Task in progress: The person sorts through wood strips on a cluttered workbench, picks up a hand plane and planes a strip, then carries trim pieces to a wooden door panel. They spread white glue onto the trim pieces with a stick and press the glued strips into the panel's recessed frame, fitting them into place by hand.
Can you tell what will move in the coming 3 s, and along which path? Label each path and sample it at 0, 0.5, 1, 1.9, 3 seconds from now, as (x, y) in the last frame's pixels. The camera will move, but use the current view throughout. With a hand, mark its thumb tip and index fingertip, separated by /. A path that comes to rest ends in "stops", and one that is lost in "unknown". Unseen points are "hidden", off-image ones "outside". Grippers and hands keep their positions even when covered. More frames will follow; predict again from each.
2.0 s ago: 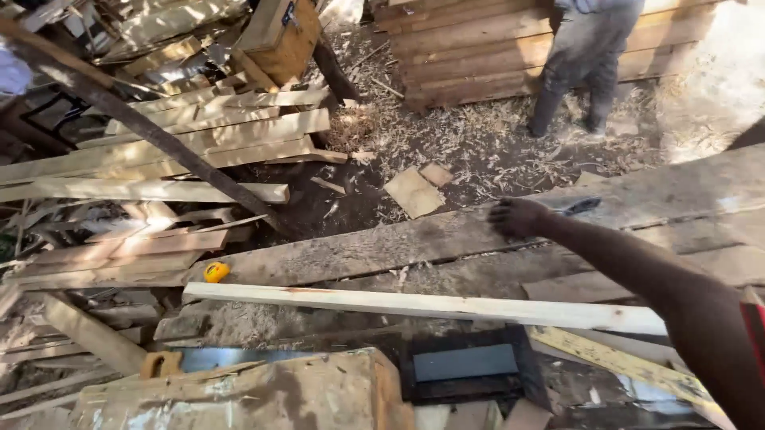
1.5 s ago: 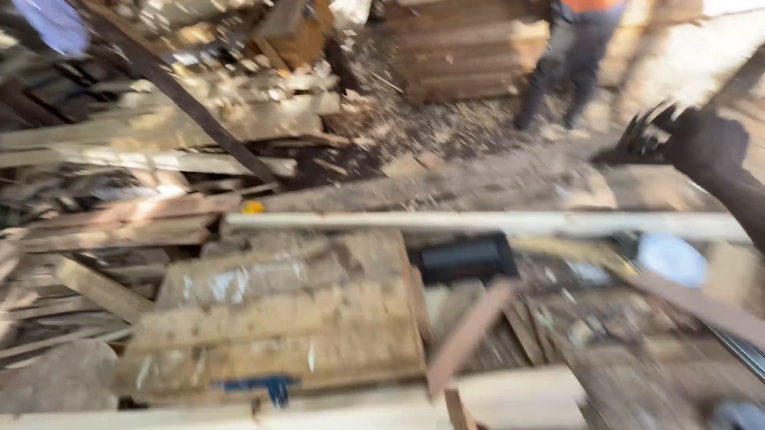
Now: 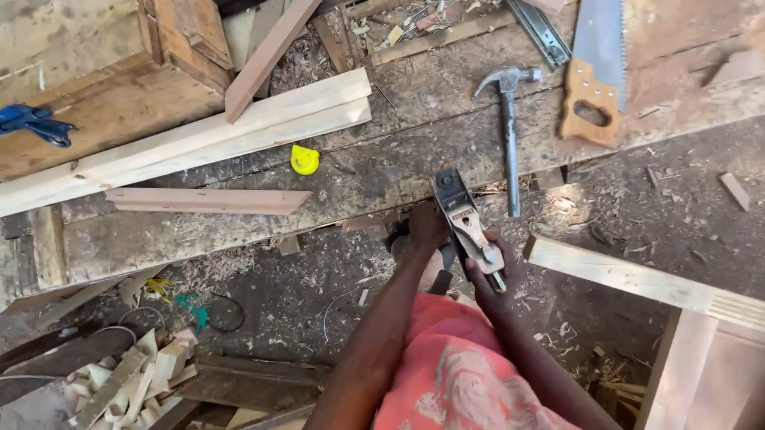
metal hand plane: (467, 228) (468, 228) (467, 229) (477, 96) (425, 103)
long mitred trim strip: hidden hidden (451, 210) (445, 196) (331, 241)
left hand: (442, 208)/(440, 222) (441, 214)/(442, 226) (445, 218)/(440, 221) (448, 207)/(441, 210) (330, 229)/(323, 230)
right hand: (469, 257)/(491, 231) (476, 256)/(493, 233) (474, 260)/(492, 235) (477, 149)/(485, 126) (415, 164)/(400, 128)

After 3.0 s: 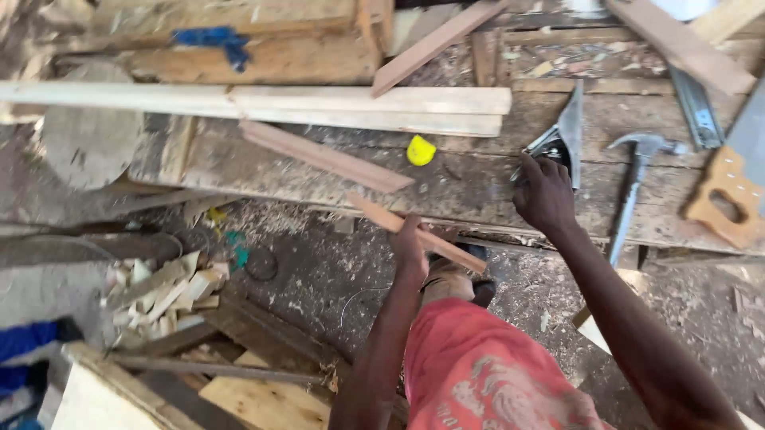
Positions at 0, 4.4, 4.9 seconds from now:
long mitred trim strip: (416, 233) outside outside
left hand: (420, 222)/(412, 220) outside outside
right hand: (521, 193)/(521, 156) outside outside

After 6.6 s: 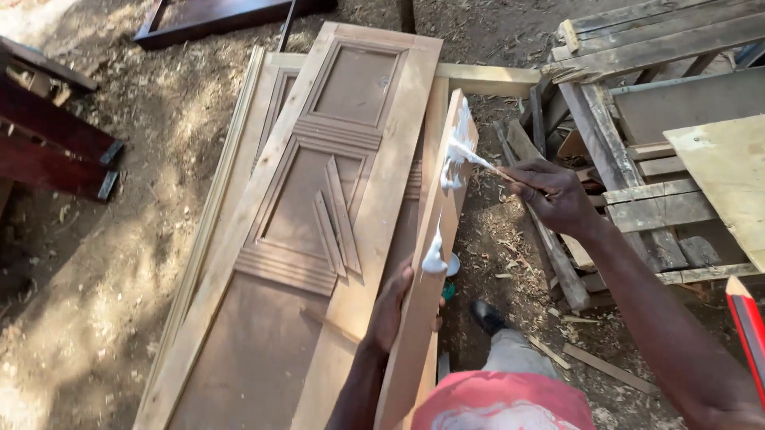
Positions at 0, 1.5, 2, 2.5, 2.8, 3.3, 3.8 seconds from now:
long mitred trim strip: (430, 263) (352, 236) (382, 283) (402, 233) (279, 212) (309, 268) (303, 315)
wooden glue stick: (500, 173) (434, 229) (439, 162) (431, 139) (433, 146) (445, 204) (435, 178)
left hand: (412, 271)/(432, 253) (346, 239)/(364, 231) (369, 299)/(381, 274) (391, 271)/(394, 252) (297, 242)/(305, 220) (275, 272)/(256, 242) (304, 328)/(285, 302)
right hand: (512, 190)/(502, 171) (453, 253)/(443, 233) (443, 176)/(448, 154) (450, 151)/(437, 150) (460, 157)/(444, 153) (461, 205)/(442, 190) (455, 188)/(439, 176)

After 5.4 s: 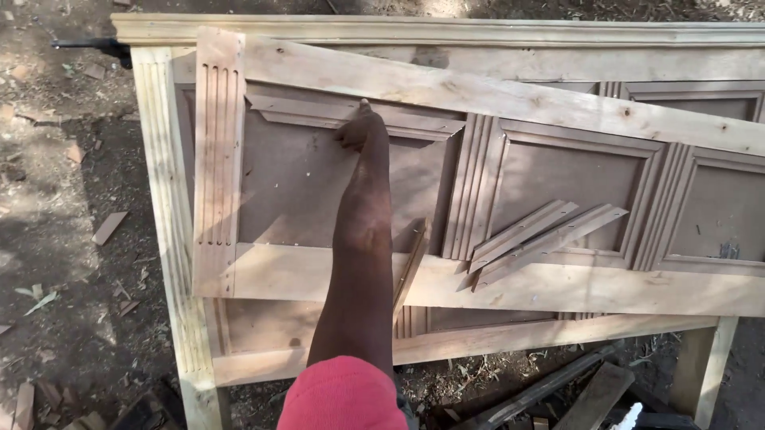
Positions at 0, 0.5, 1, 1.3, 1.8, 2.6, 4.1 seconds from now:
wooden glue stick: hidden hidden (592, 410) outside outside outside outside
short mitred trim strip: (411, 268) (411, 268) (411, 268) (405, 275) (456, 316) outside outside
left hand: (362, 104)/(343, 135) (369, 116)/(340, 129) (382, 115)/(360, 125) (456, 263)/(442, 239) (482, 298)/(478, 291) outside outside

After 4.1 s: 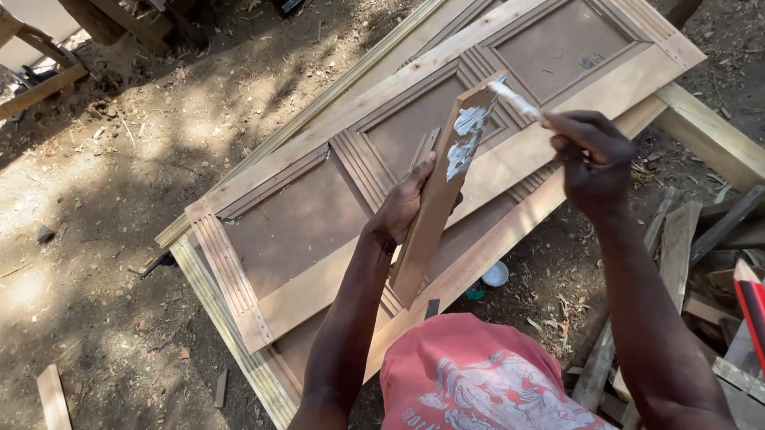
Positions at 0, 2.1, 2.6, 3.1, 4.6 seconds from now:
wooden glue stick: (544, 119) (512, 289) (501, 281) (500, 288) (510, 280)
short mitred trim strip: (442, 191) hidden hidden (447, 304) (406, 243)
right hand: (554, 132)/(551, 115) (516, 300)/(516, 295) (501, 283)/(503, 281) (500, 296)/(504, 289) (503, 297)/(516, 283)

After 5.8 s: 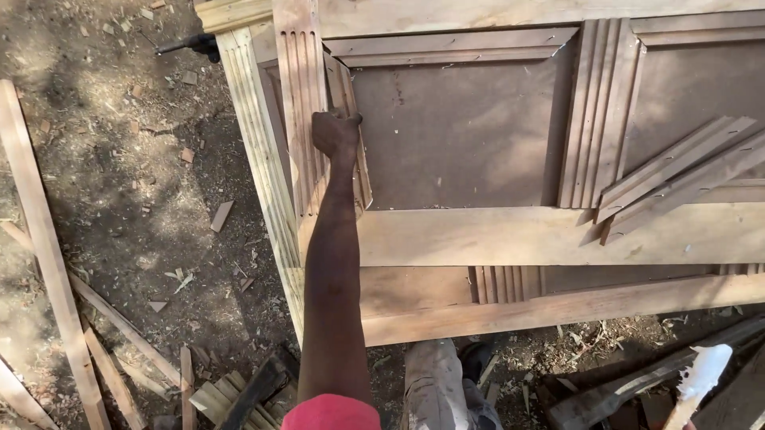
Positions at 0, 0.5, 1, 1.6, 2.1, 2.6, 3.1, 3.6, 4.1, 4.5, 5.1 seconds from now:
wooden glue stick: hidden hidden (707, 366) (681, 428) outside outside outside outside outside outside outside
short mitred trim strip: (674, 167) (674, 167) (674, 167) (686, 148) (670, 136) (732, 335) outside outside outside outside (562, 134)
left hand: (357, 118)/(351, 121) (356, 121)/(339, 121) (356, 111)/(337, 113) (635, 191)/(631, 156) (628, 171)/(634, 134) (719, 350)/(715, 303) outside outside outside outside/(764, 407) (565, 185)/(529, 164)

